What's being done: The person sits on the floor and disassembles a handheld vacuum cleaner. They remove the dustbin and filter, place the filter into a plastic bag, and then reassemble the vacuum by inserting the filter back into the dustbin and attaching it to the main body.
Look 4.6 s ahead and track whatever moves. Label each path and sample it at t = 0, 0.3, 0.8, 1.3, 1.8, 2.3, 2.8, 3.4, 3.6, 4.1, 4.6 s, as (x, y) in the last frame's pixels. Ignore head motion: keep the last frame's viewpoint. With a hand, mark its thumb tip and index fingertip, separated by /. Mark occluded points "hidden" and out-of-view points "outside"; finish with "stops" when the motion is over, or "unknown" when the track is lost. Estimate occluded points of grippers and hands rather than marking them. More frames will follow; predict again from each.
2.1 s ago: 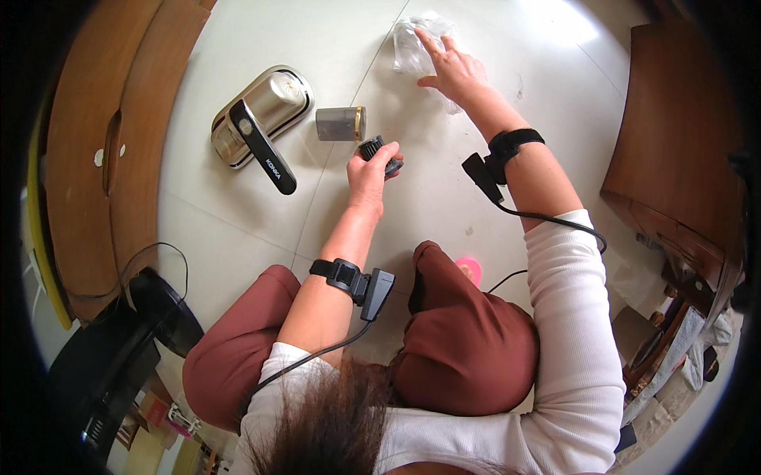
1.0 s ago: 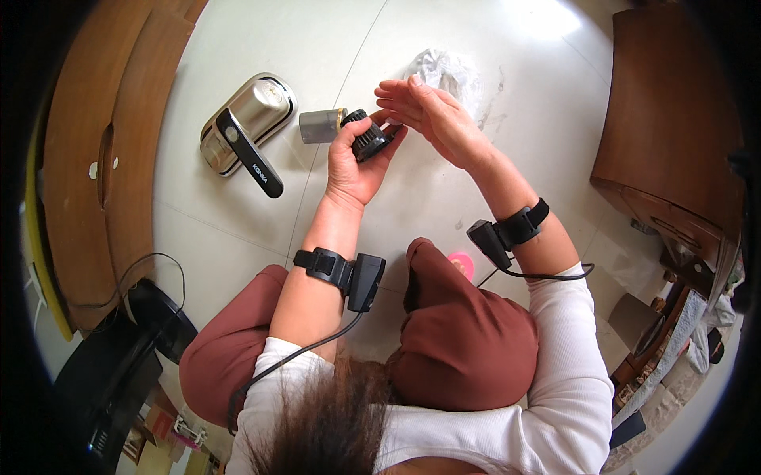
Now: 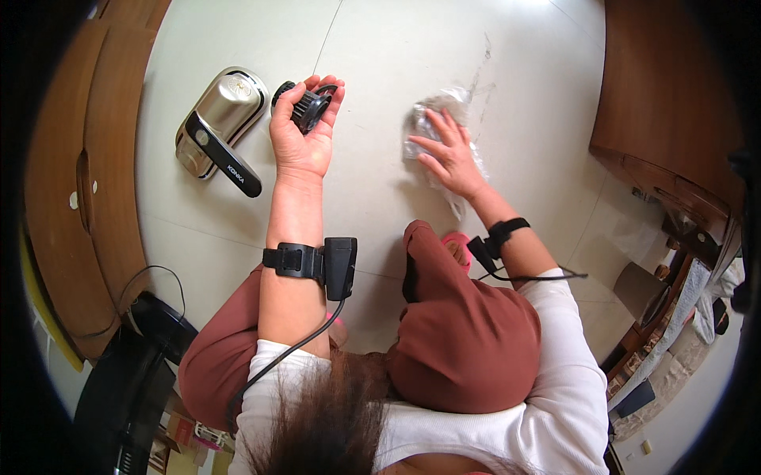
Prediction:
thin translucent plastic bag: (438, 133) (432, 117) (431, 148) (457, 143) (438, 113) (427, 118) (410, 126) (437, 122) (496, 103) (404, 167) (407, 155)
black pleated vacuum filter: (306, 107) (312, 110) (327, 118) (359, 152) (389, 164) (398, 154) (371, 146) (357, 144) (336, 133) (327, 120) (326, 124)
small black rubber ring: (326, 93) (335, 98) (348, 108) (381, 165) (405, 183) (398, 177) (391, 170) (374, 171) (359, 152) (353, 134) (352, 137)
left hand: (298, 85)/(315, 81) (307, 89)/(325, 84) (326, 98)/(339, 94) (364, 139)/(388, 142) (399, 164)/(420, 142) (415, 155)/(424, 130) (374, 134)/(405, 131) (354, 133)/(400, 112) (335, 120)/(368, 98) (326, 104)/(354, 87) (325, 109)/(353, 90)
right hand: (424, 154)/(415, 142) (413, 136)/(409, 119) (407, 136)/(418, 137) (441, 102)/(433, 114) (447, 90)/(447, 94) (438, 91)/(447, 89) (427, 104)/(423, 97) (452, 134)/(450, 118) (511, 113)/(508, 92) (418, 179)/(408, 153) (420, 155)/(411, 146)

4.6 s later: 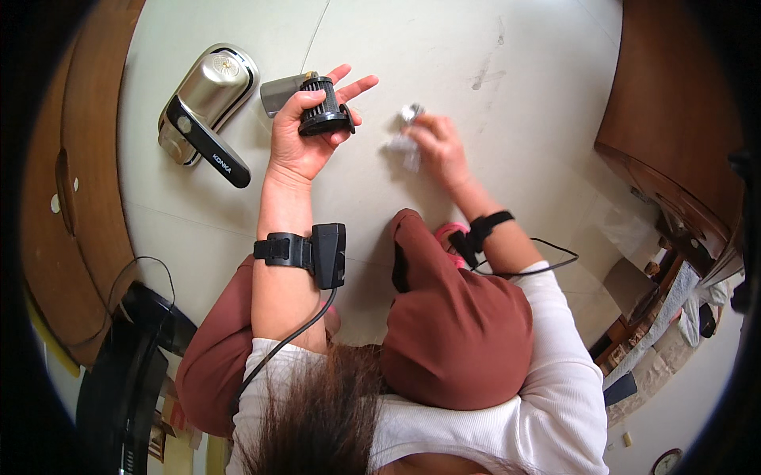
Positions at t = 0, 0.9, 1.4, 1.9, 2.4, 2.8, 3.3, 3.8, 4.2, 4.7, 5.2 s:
thin translucent plastic bag: (405, 138) (477, 80) (480, 46) (344, 141) (429, 113) (426, 104) (398, 103) (388, 112) (390, 112) (394, 115) (416, 102)
black pleated vacuum filter: (320, 106) (320, 90) (251, 90) (238, 104) (344, 118) (359, 116) (344, 124) (353, 124) (372, 127) stops
small black rubber ring: (348, 120) (345, 98) (284, 93) (273, 101) (379, 114) (394, 111) (388, 110) (364, 119) (370, 118) stops
left hand: (318, 90)/(350, 68) (317, 73)/(336, 52) (246, 75)/(268, 48) (246, 84)/(256, 63) (342, 91)/(363, 89) (334, 91)/(368, 93) (320, 104)/(355, 101) (333, 104)/(356, 101) (351, 100)/(373, 98) (344, 97)/(371, 96) (355, 103)/(387, 98)
right hand: (420, 138)/(410, 128) (490, 90)/(487, 68) (483, 59)/(481, 38) (359, 154)/(347, 131) (426, 119)/(425, 110) (428, 110)/(437, 105) (393, 108)/(406, 98) (379, 119)/(391, 109) (379, 117)/(390, 106) (369, 128)/(396, 115) (392, 108)/(395, 106)

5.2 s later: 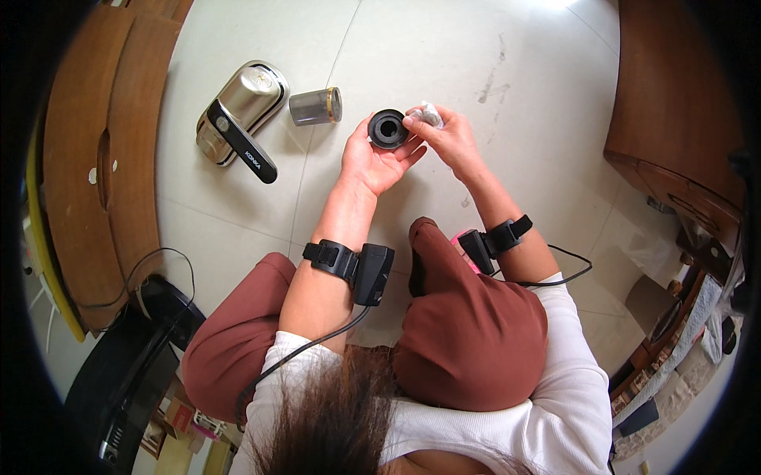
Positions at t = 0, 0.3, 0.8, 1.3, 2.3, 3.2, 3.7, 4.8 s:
thin translucent plastic bag: (428, 115) (431, 114) (435, 113) (453, 104) hidden (417, 120) (450, 123) (679, 334)
black pleated vacuum filter: (388, 128) (395, 121) (404, 119) (430, 84) stops
clear dust cup with gold rim: (315, 107) (315, 107) (315, 107) (324, 105) (382, 89) (380, 94) (398, 88) hidden
small black rubber ring: (389, 128) (396, 121) (405, 119) hidden hidden hidden hidden hidden
left hand: (374, 117)/(403, 113) (380, 111)/(396, 124) (390, 119)/(385, 112) (321, 122)/(319, 87) (379, 114)/(378, 74) (380, 120)/(378, 78) (406, 132)/(392, 83) (598, 395)/(583, 317)
right hand: (406, 120)/(410, 120) (410, 121)/(413, 126) (415, 116)/(422, 122) (440, 101)/(457, 102) (420, 128)/(392, 105) (418, 121)/(400, 107) (427, 134)/(428, 122) (694, 300)/(677, 314)

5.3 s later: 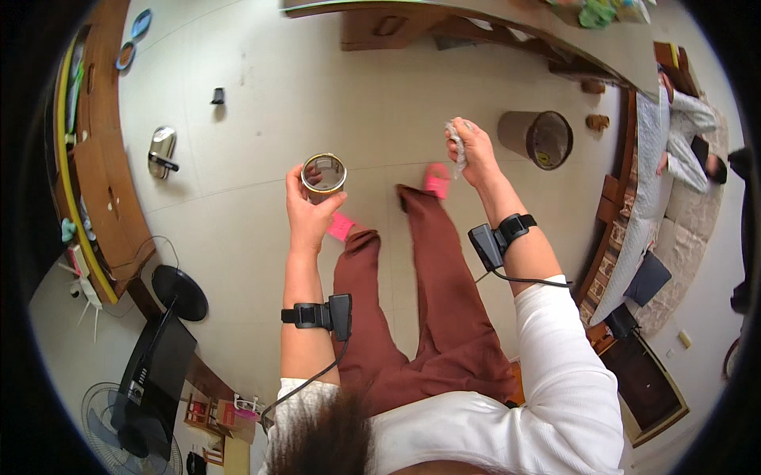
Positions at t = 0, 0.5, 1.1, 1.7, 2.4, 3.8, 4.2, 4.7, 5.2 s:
thin translucent plastic bag: (455, 146) (548, 163) (532, 137) (532, 137) (532, 137) (532, 137) (532, 137) hidden hidden
clear dust cup with gold rim: (322, 177) (494, 153) (482, 159) (325, 229) (416, 137) (563, 156) (561, 156) (553, 143) (389, 158)
left hand: (342, 192)/(311, 164) (508, 168)/(483, 142) (497, 172)/(470, 148) (351, 226)/(294, 223) (312, 202)/(288, 183) (533, 137)/(538, 138) (530, 136)/(529, 138) (507, 137)/(508, 136) (388, 181)/(364, 149)
right hand: (456, 119)/(453, 126) (547, 150)/(542, 153) (539, 152)/(542, 146) (373, 184)/(357, 173) (428, 115)/(402, 135) (565, 149)/(569, 139) (566, 149)/(568, 140) (564, 136)/(556, 141) (404, 156)/(394, 127)

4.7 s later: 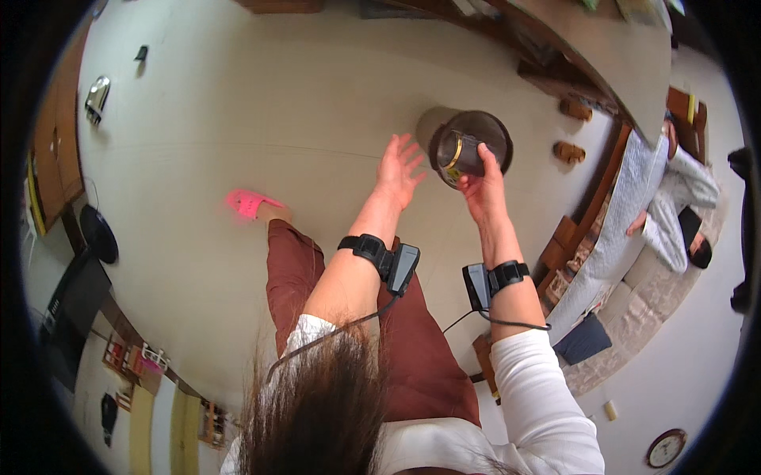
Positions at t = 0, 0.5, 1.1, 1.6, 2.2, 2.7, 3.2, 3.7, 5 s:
black pleated vacuum filter: (141, 53) (141, 53) (141, 53) (141, 53) (171, 48) (88, 77) (65, 85) hidden hidden
clear dust cup with gold rim: (464, 154) (166, 147) (80, 126) (98, 105) (96, 108) (86, 111) (61, 117) (48, 127) (51, 142)
left hand: (393, 134)/(407, 135) (151, 175)/(158, 134) (71, 128)/(89, 106) (85, 100)/(92, 96) (98, 109)/(96, 102) (88, 115)/(85, 104) (64, 120)/(59, 109) unknown
right hand: (481, 146)/(471, 152) (167, 147)/(187, 110) (74, 103)/(85, 104) (113, 92)/(121, 84) (166, 57)/(187, 48) (98, 68)/(96, 81) (77, 69)/(72, 89) unknown

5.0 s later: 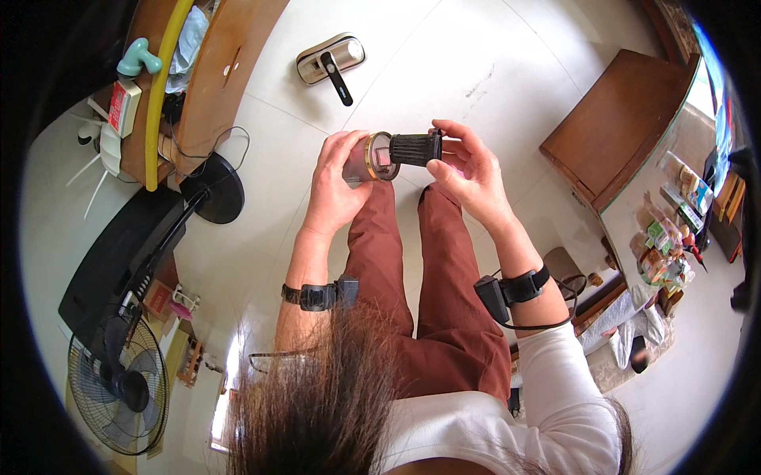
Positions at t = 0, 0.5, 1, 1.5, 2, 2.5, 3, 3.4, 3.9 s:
black pleated vacuum filter: (415, 148) (383, 158) (373, 155) (374, 149) (371, 145) (360, 141) (331, 133) (300, 126) (297, 125)
clear dust cup with gold rim: (372, 158) (370, 159) (360, 158) (370, 150) (371, 147) (363, 143) (337, 135) (308, 128) (308, 128)
small black rubber ring: hidden hidden (379, 156) (378, 150) (375, 148) (364, 143) (338, 135) (308, 127) (308, 127)
left hand: (370, 178)/(366, 132) (371, 178)/(365, 133) (378, 184)/(361, 136) (369, 169)/(364, 120) (364, 151)/(365, 123) (351, 143)/(357, 124) (319, 128)/(332, 116) (283, 131)/(304, 108) (292, 140)/(302, 110)
right hand: (429, 166)/(434, 126) (407, 180)/(399, 131) (389, 166)/(386, 128) (395, 143)/(389, 132) (388, 140)/(384, 127) (374, 135)/(372, 125) (345, 124)/(349, 113) (316, 141)/(323, 111) (315, 139)/(320, 112)

